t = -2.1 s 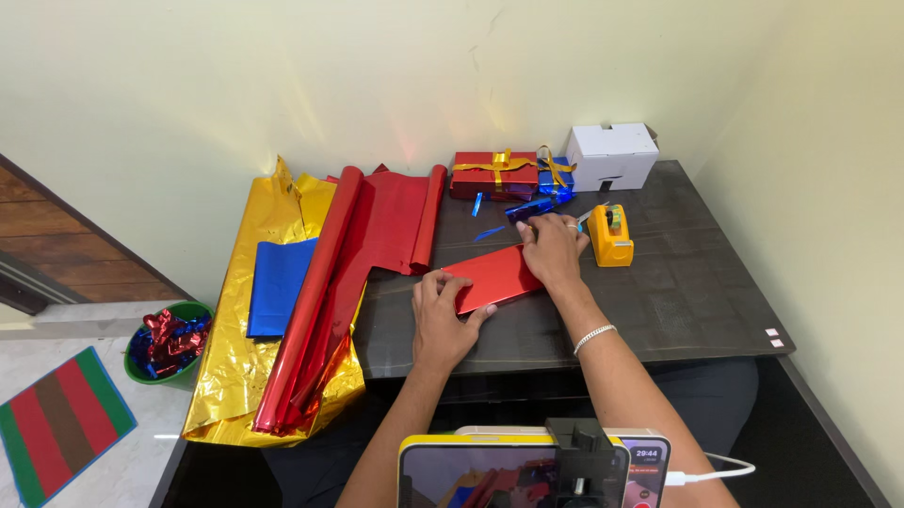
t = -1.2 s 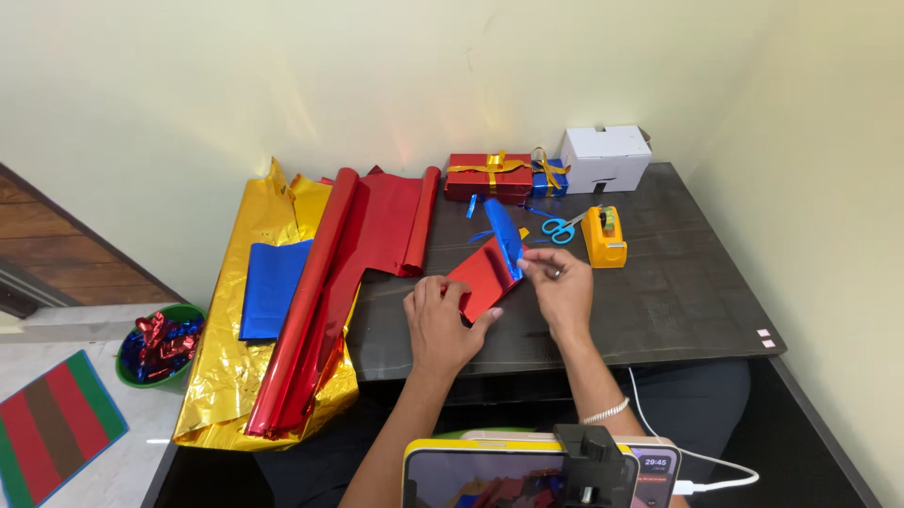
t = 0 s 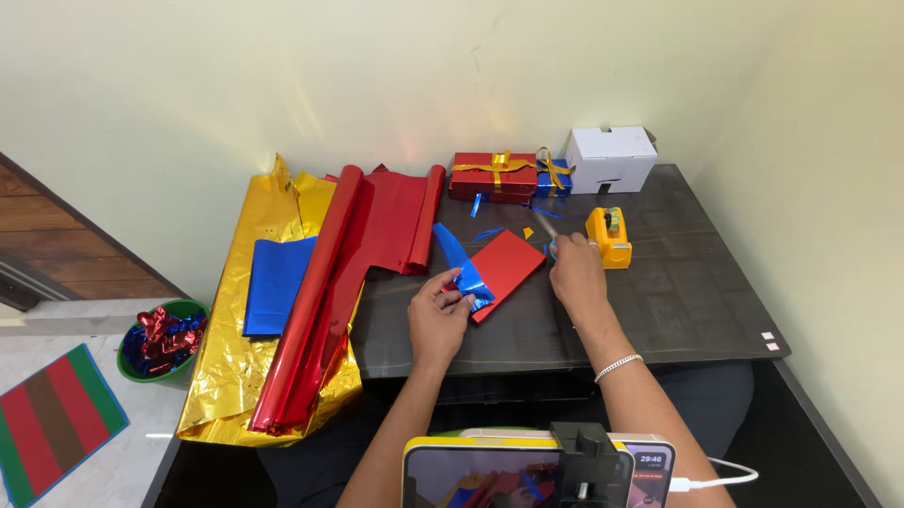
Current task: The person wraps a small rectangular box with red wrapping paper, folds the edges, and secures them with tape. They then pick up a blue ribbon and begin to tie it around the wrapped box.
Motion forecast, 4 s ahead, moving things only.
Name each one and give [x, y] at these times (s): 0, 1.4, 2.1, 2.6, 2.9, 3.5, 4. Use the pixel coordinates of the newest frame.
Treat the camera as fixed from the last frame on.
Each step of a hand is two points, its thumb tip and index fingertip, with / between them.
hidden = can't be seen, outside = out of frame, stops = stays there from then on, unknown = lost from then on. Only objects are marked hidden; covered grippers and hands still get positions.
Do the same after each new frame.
blue foil ribbon strip: [462, 265] [454, 248] [468, 254] [466, 255] [452, 238] stops
blue-handled scissors: [551, 237] [569, 285] [521, 308] [504, 301] [511, 293] [491, 313] [488, 311]
left hand: [473, 297]/[458, 268] [470, 286]/[448, 251] [480, 297]/[462, 257] [487, 296]/[464, 257] [472, 283]/[447, 240] stops
right hand: [555, 249]/[557, 245] [565, 290]/[576, 271] [499, 312]/[503, 294] [502, 317]/[502, 283] [500, 326]/[497, 292] [491, 336]/[482, 320] [489, 337]/[483, 313]

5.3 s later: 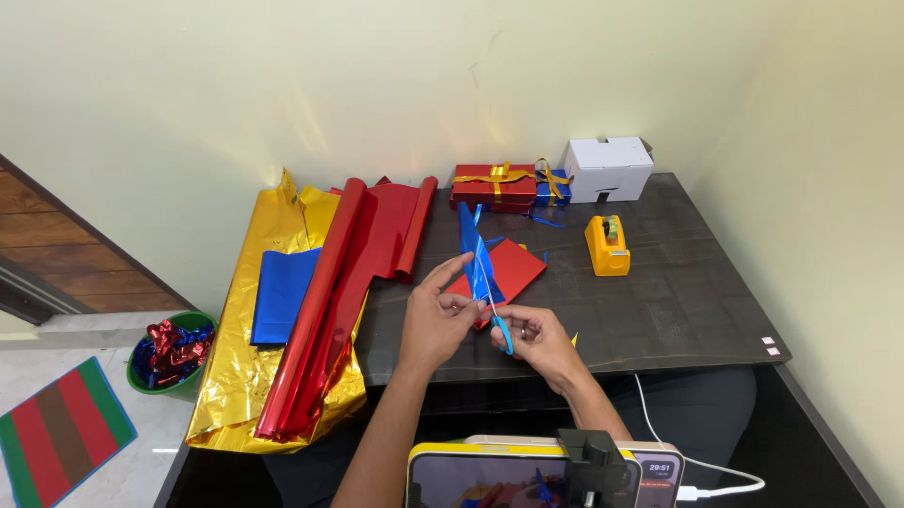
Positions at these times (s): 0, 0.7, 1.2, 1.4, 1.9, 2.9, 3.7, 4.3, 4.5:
blue foil ribbon strip: [476, 257] [483, 262] [489, 270] [489, 273] [491, 294] [468, 274] [500, 258] [496, 266] [496, 265]
blue-handled scissors: [494, 309] [499, 305] [503, 300] [503, 301] [507, 294] [576, 276] stops
dark blue foil offcut: hidden hidden hidden hidden [503, 268] [586, 272] [599, 275] stops
left hand: [481, 305]/[472, 256] [487, 318]/[482, 263] [489, 329]/[492, 274] [489, 332]/[492, 277] [487, 349]/[499, 295] [470, 321]/[466, 261] [487, 291]/[494, 268] [485, 285]/[482, 268] [484, 286]/[482, 268]
right hand: [492, 334]/[485, 315] [493, 324]/[491, 309] [496, 315]/[494, 300] [496, 315]/[496, 300] [498, 310]/[497, 298] [568, 289]/[593, 281] [519, 251]/[525, 231] [510, 257]/[505, 240] [518, 249]/[512, 245]

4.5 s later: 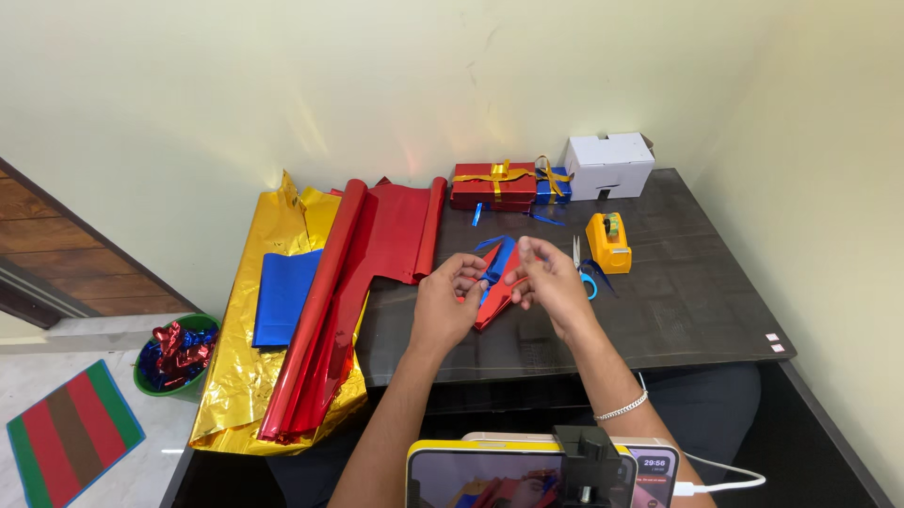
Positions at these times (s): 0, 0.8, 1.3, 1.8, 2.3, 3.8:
blue foil ribbon strip: [497, 264] [490, 286] stops
left hand: [485, 285]/[483, 267] [482, 280]/[481, 271] [479, 275]/[468, 256] [484, 276]/[470, 254] [482, 277]/[470, 252] [492, 283]/[477, 260]
right hand: [519, 248]/[513, 244] [496, 285]/[499, 260] [494, 289]/[499, 258] [503, 284]/[504, 258] stops

